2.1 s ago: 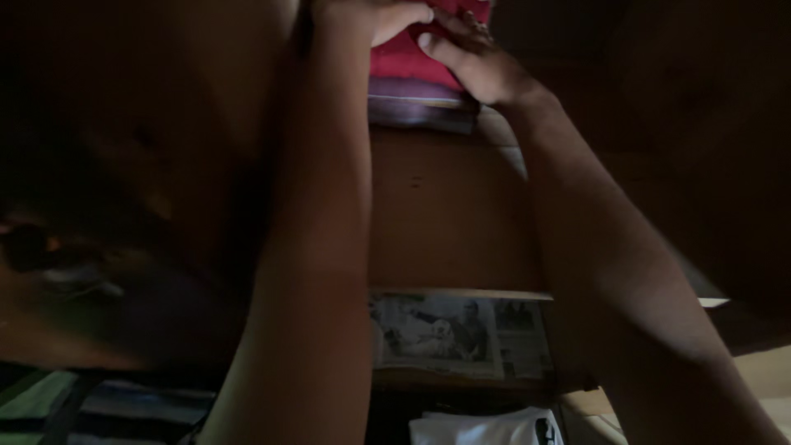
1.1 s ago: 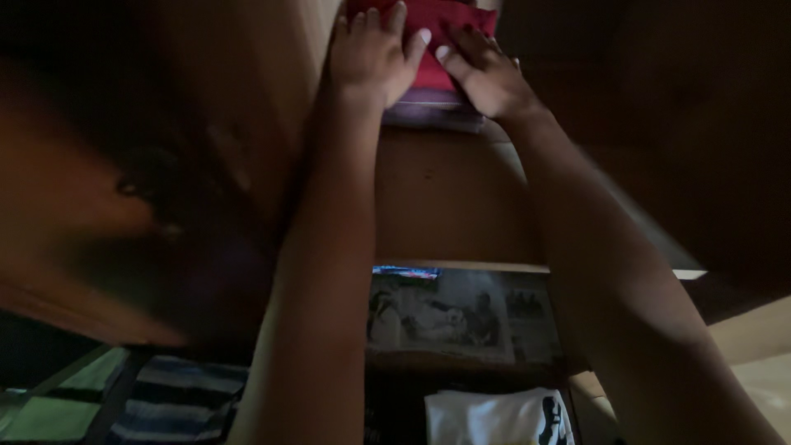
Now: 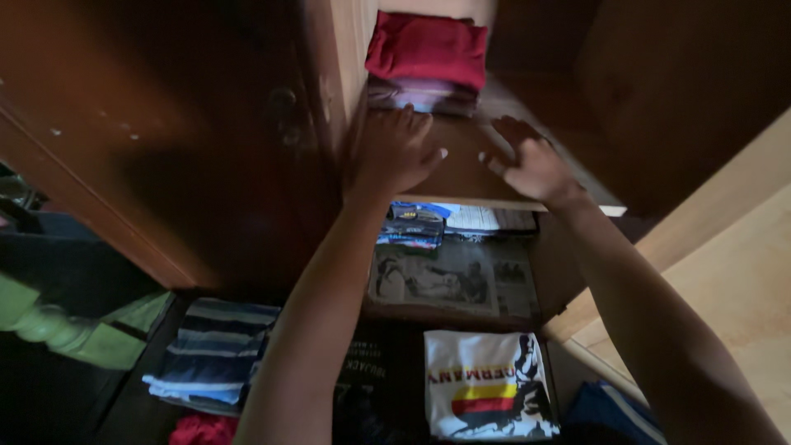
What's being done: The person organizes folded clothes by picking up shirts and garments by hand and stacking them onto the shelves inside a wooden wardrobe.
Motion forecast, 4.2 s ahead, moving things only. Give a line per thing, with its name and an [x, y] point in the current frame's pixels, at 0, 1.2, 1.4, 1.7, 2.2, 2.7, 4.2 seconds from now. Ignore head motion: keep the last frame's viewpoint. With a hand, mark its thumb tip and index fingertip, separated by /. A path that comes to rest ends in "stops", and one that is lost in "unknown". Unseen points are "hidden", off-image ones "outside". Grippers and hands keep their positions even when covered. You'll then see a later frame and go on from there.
folded blue, navy and white striped shirt: [215, 350] [215, 350] [215, 350] [215, 350] [215, 350] [215, 333] [339, 355]
left hand: [442, 156]/[427, 117] [417, 324]/[397, 283] [407, 331]/[387, 293] [356, 336]/[344, 322] [190, 355]/[145, 373] [189, 355]/[178, 367] [256, 426]/[290, 378]
right hand: [481, 158]/[507, 133] [455, 314]/[465, 272] [444, 328]/[450, 290] [425, 344]/[431, 306] [385, 361]/[390, 324] [367, 375]/[368, 336] [386, 364]/[387, 344]

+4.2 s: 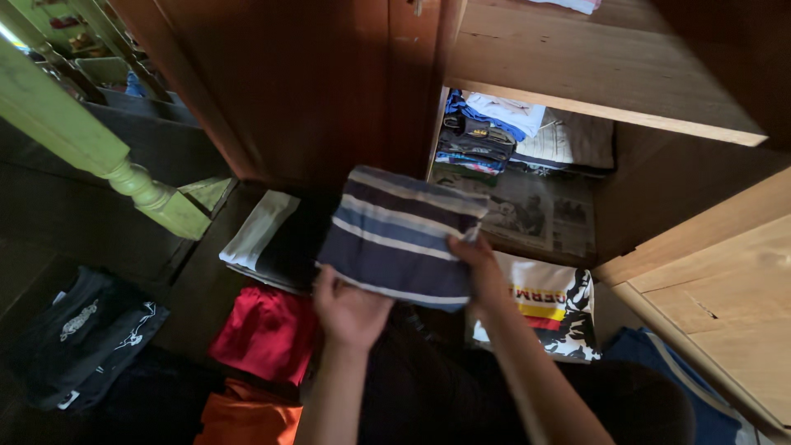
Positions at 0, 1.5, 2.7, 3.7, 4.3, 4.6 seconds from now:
folded blue, navy and white striped shirt: [403, 237] [488, 251] [595, 12] outside outside outside
left hand: [335, 271]/[362, 243] [428, 242]/[432, 213] [503, 8]/outside unknown
right hand: [453, 242]/[452, 230] [542, 270]/[540, 223] [714, 10]/outside outside outside outside

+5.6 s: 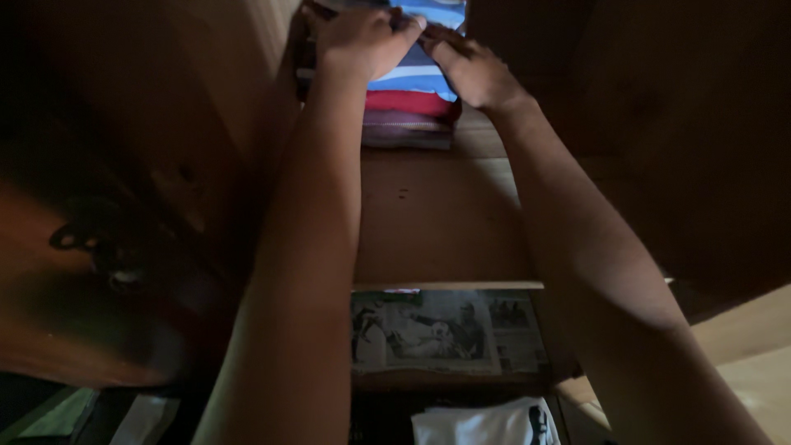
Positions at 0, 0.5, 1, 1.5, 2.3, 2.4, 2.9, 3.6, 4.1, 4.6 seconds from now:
folded blue, navy and white striped shirt: [410, 57] [416, 82] [416, 82] [416, 82] hidden hidden hidden hidden hidden hidden
left hand: [421, 20]/[389, 18] [415, 52]/[390, 48] [411, 109]/[381, 69] [420, 165]/[385, 116] [432, 406]/[396, 340] [428, 438]/[393, 372] outside outside outside outside
right hand: [435, 45]/[427, 49] [443, 69]/[448, 59] [456, 121]/[464, 100] [467, 182]/[467, 136] [482, 429]/[494, 343] outside/[493, 368] outside/[470, 423] outside/[412, 443] outside outside

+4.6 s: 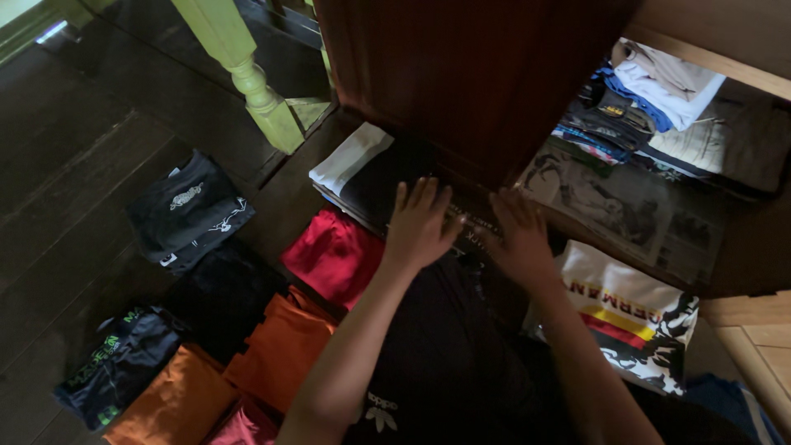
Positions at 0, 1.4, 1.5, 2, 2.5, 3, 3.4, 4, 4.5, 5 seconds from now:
folded black shirt with white and grey band: [373, 174] [386, 188] [384, 189] [388, 189] [433, 201] [461, 222] [485, 244] [482, 241] stops
folded dark shirt with thin white stripes: hidden hidden hidden [369, 188] [369, 188] [369, 188] [369, 188] [369, 188] [391, 180] [394, 179]
left hand: [461, 217]/[445, 187] [366, 193]/[357, 199] [366, 191]/[359, 193] [376, 189]/[376, 190] [420, 215]/[410, 197] [411, 227]/[409, 213] [434, 261]/[425, 238] [397, 248]/[397, 254] [371, 216]/[361, 214] [376, 200]/[372, 200]
right hand: [479, 232]/[494, 195] [440, 234]/[446, 204] [437, 236]/[443, 205] [440, 218]/[427, 228] [469, 205]/[449, 207] [484, 244]/[491, 235] [494, 265]/[515, 253] [496, 265]/[518, 253] [495, 261]/[525, 253] [460, 228]/[454, 229]

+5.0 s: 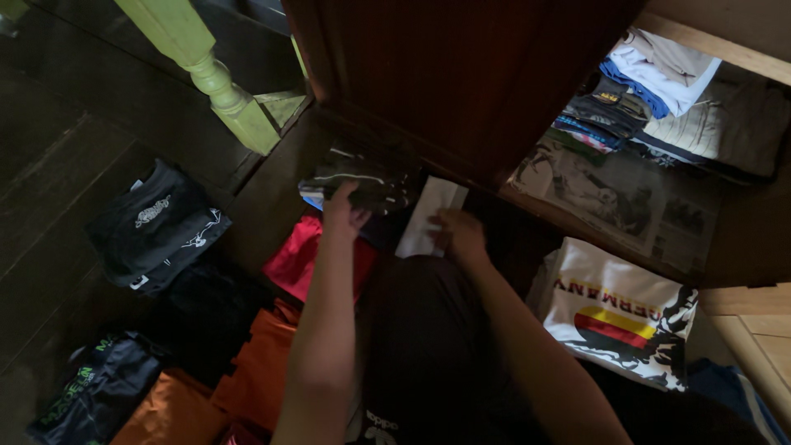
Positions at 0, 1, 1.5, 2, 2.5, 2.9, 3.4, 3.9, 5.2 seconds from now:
folded dark shirt with thin white stripes: [362, 179] [414, 216] [442, 214] [447, 223] stops
folded navy polo shirt with green tag: [383, 230] [383, 230] [383, 230] [383, 230] [383, 230] [383, 230] [383, 230] [359, 184] [388, 164]
left hand: [354, 183]/[350, 183] [351, 202]/[370, 191] [398, 208]/[395, 186] [404, 228]/[408, 199] [409, 229]/[414, 204] [351, 204]/[342, 197] [347, 210]/[332, 198] [341, 197]/[319, 193] [369, 162]/[331, 145]
right hand: [445, 211]/[439, 212] [462, 197]/[454, 198] [472, 217]/[470, 206] [474, 232]/[479, 216] [474, 235]/[512, 202] [477, 235]/[499, 200] [475, 237]/[497, 200] [476, 238]/[498, 202] [469, 186]/[413, 207]

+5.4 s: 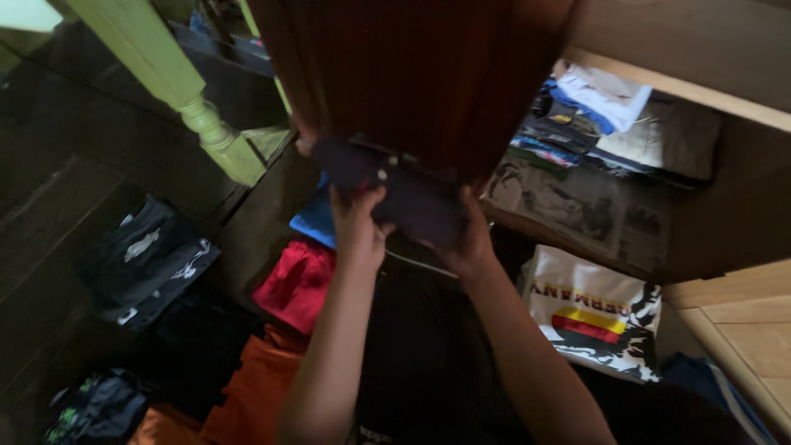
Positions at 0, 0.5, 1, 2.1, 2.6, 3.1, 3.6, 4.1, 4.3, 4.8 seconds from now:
folded navy polo shirt with green tag: [393, 189] [466, 223] [613, 249] outside outside outside outside outside outside outside
left hand: [379, 193]/[344, 170] [349, 211]/[382, 192] [469, 190]/[491, 157] [642, 10]/outside outside outside outside outside outside outside
right hand: [467, 190]/[433, 189] [513, 226]/[497, 216] [623, 265]/[614, 215] outside outside outside outside outside outside outside

